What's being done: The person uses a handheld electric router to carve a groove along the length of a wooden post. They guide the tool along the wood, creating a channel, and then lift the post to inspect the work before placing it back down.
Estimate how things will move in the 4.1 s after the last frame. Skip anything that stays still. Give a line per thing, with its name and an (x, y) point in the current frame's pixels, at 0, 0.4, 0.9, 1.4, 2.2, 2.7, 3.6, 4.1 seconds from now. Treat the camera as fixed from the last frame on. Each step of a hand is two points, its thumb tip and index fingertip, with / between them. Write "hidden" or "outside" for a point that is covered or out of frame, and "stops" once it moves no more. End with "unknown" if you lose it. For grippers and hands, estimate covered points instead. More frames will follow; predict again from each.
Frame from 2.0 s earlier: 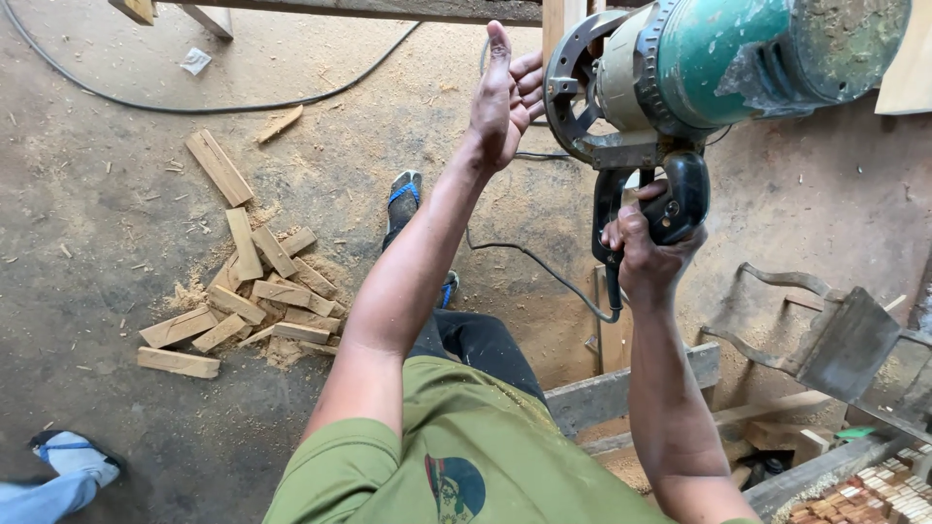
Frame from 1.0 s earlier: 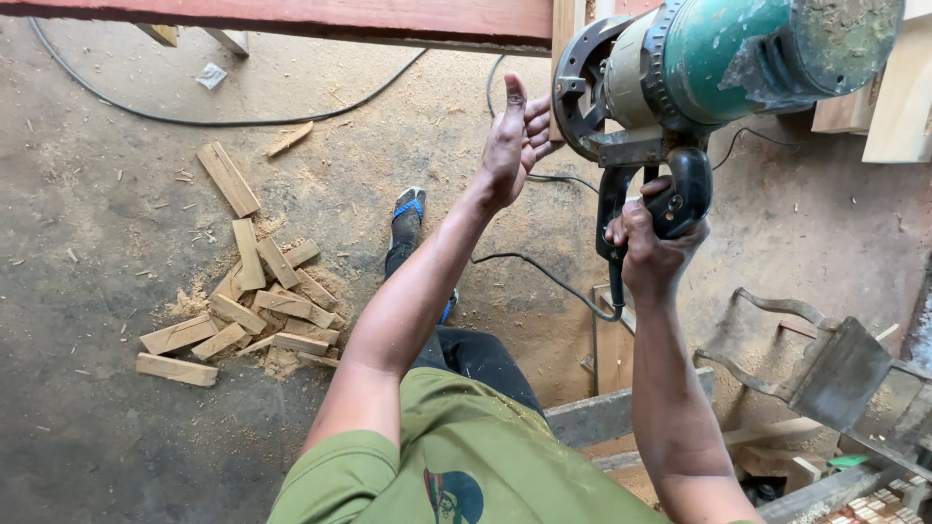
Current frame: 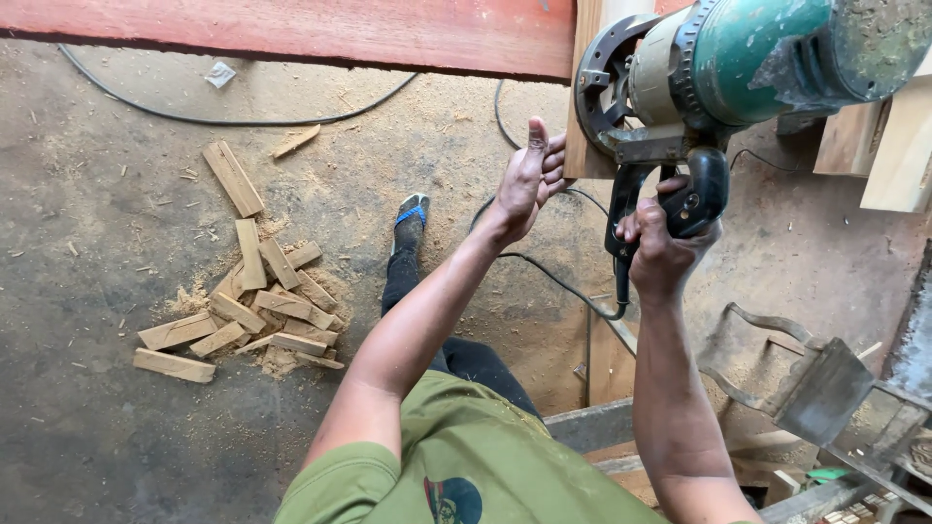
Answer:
green electric router: (714, 79) (720, 50) (722, 23) (725, 1) outside outside outside outside
wooden post with turned end and slots: (587, 65) (588, 79) (588, 89) (588, 90) (589, 96) (584, 90) (582, 101) (570, 56)
left hand: (532, 123)/(578, 136) (533, 118)/(578, 133) (534, 118)/(579, 132) (533, 114)/(576, 130) (543, 114)/(579, 126) (541, 112)/(577, 127) (542, 110)/(578, 124) (555, 94)/(567, 120)
right hand: (645, 199)/(656, 189) (648, 178)/(659, 166) (652, 149)/(666, 133) (650, 130)/(664, 115) (687, 112)/(704, 97) (685, 80)/(699, 58) (680, 111)/(691, 108) (684, 79)/(695, 74)

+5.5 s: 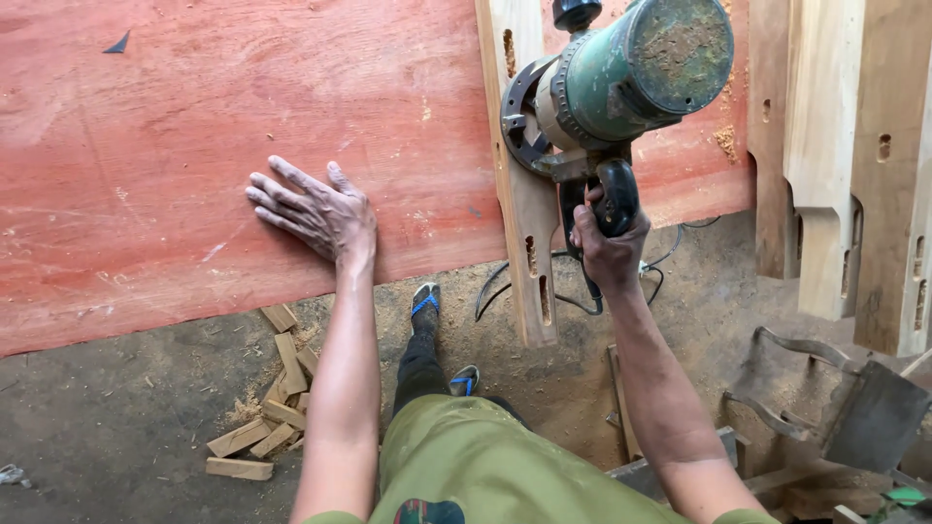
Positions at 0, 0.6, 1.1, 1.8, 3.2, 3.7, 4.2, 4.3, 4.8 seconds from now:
green electric router: (597, 99) (596, 47) (596, 8) outside outside outside outside outside outside
left hand: (331, 168)/(274, 164) (332, 165)/(274, 162) (334, 164)/(276, 161) (336, 161)/(280, 156) (335, 156)/(278, 152) (328, 151)/(273, 150) stops
right hand: (580, 205)/(584, 199) (577, 169)/(582, 161) (576, 134)/(580, 126) (571, 83)/(577, 72) outside outside outside outside outside

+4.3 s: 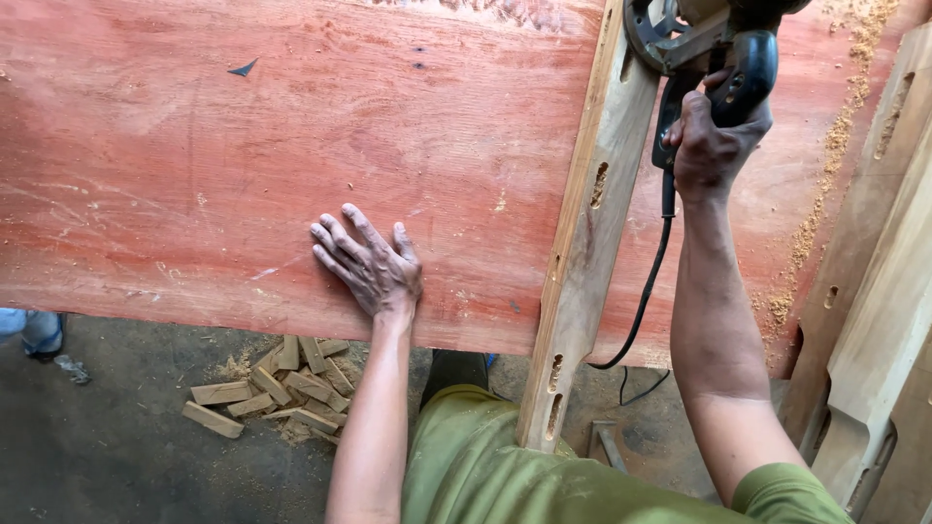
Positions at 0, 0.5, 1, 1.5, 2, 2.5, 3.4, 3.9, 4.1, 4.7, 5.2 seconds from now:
green electric router: (711, 32) (715, 20) outside outside outside (929, 154) (776, 244) (714, 251) (721, 270) stops
wooden post with turned end and slots: (599, 196) (599, 196) (599, 196) (599, 196) (599, 196) (599, 196) (599, 196) (599, 196) (599, 196) (602, 241) (517, 250)
left hand: (397, 223)/(346, 209) (397, 223)/(346, 208) (404, 223)/(352, 210) (397, 225)/(347, 208) (397, 227)/(349, 212) (395, 235)/(348, 222) (398, 239)/(347, 223) (441, 384)/(408, 362) (429, 431)/(393, 407) (501, 402)/(491, 387) (449, 431)/(440, 396)
right hand: (696, 94)/(706, 88) (703, 70)/(714, 61) (706, 57)/(712, 44) (708, 31)/(721, 25) outside (866, 253)/(881, 253) (798, 321)/(768, 293) (647, 322)/(689, 299) (655, 328)/(684, 310) (516, 417)/(522, 406) (406, 482)/(405, 491)

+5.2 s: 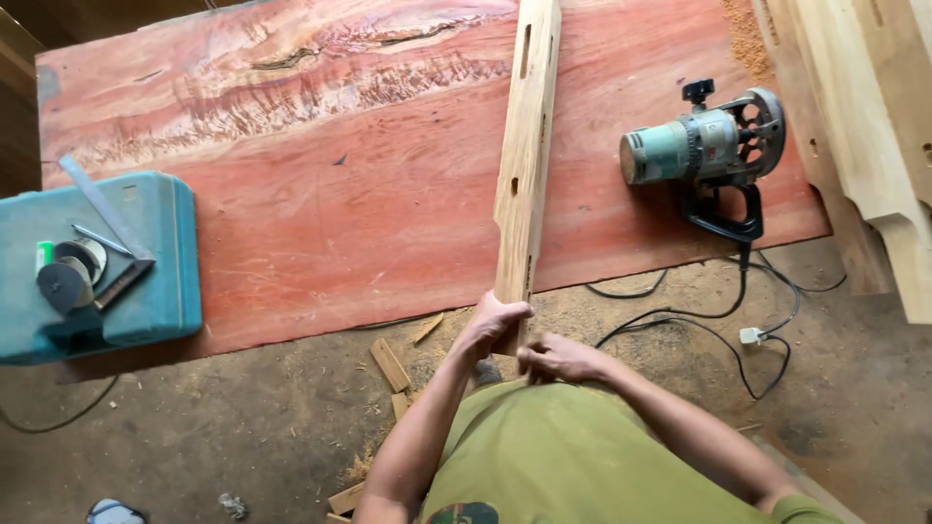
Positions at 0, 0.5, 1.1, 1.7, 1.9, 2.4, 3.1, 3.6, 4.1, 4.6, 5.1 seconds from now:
wooden post with turned end and slots: (526, 153) (503, 149) (523, 104) (408, 148) (362, 162) (345, 178) (440, 189) (473, 194) (573, 192) stops
left hand: (536, 316)/(523, 304) (499, 318)/(471, 298) (483, 313)/(444, 293) (409, 357)/(367, 363) (388, 381)/(348, 383) (358, 391)/(319, 388) (303, 363)/(288, 333) (345, 348)/(314, 325) (494, 422)/(489, 402) (671, 477)/(668, 472) (777, 433)/(762, 433)
right hand: (515, 352)/(521, 376) (526, 195)/(525, 201) (502, 124)/(510, 129) (398, 181)/(403, 177) (348, 203)/(362, 197) (326, 217)/(346, 213) (409, 213)/(414, 215) (481, 262)/(489, 286) (617, 523)/outside outside outside

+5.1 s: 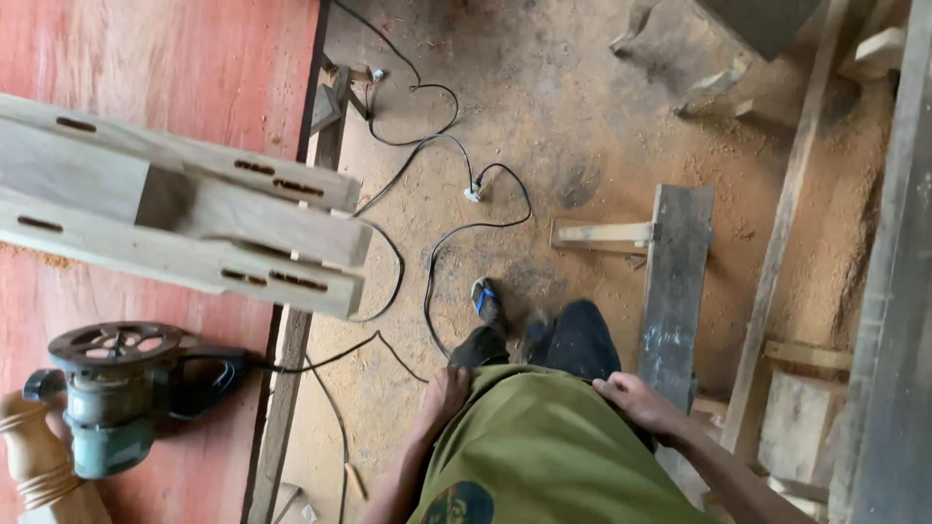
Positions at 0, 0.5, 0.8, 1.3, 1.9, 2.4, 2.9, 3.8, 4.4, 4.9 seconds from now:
angle grinder's black cord with white plug: (382, 76) (382, 76) (382, 76) (446, 104) (600, 63) (555, 152) (558, 88) hidden hidden (666, 48)
white extension socket with cable: (473, 194) (473, 194) (473, 194) (473, 194) (473, 194) (473, 194) (473, 194) (473, 194) (458, 273) (460, 263)
left hand: (463, 377)/(462, 384) (507, 245)/(505, 260) (437, 64)/(415, 86) (420, 82)/(430, 77) (517, 52)/(474, 68) (505, 134)/(512, 133) (487, 255)/(487, 259) (486, 321)/(478, 314) (440, 245)/(422, 245) (442, 213)/(442, 208)
right hand: (591, 380)/(611, 403) (582, 162)/(604, 165) (608, 81)/(610, 84) outside (547, 56)/(567, 57) (557, 109)/(571, 153) outside unknown

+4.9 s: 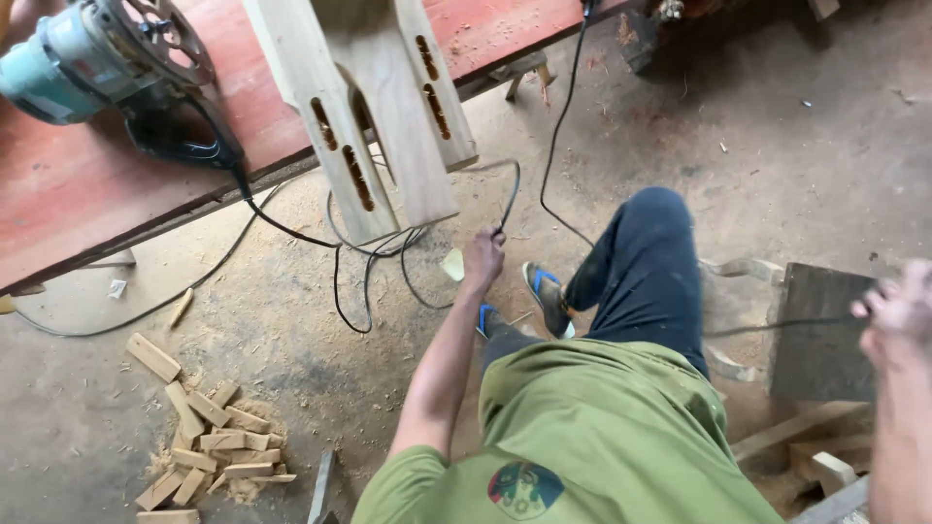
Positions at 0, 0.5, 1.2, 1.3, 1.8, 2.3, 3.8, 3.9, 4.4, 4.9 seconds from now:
angle grinder's black cord with white plug: (757, 327) (671, 98) (625, 1) outside outside outside (526, 10) (517, 24) (518, 23) (519, 33)
white extension socket with cable: (453, 265) (531, 213) (442, 40) (445, 37) (434, 64) (442, 75) (463, 110) (463, 109) (471, 111) (480, 112)
left hand: (500, 237)/(503, 233) (564, 85)/(584, 95) outside outside outside outside (469, 13)/(469, 19) (471, 13)/(471, 19) (500, 32)/(474, 9) (486, 3)/outside
right hand: (880, 290)/(896, 274) (700, 125)/(690, 130) (641, 2)/(629, 15) outside/(609, 10) outside/(530, 24) outside (536, 5)/(539, 29) (522, 25)/(534, 34) (504, 1)/(524, 34) (504, 27)/(504, 40)

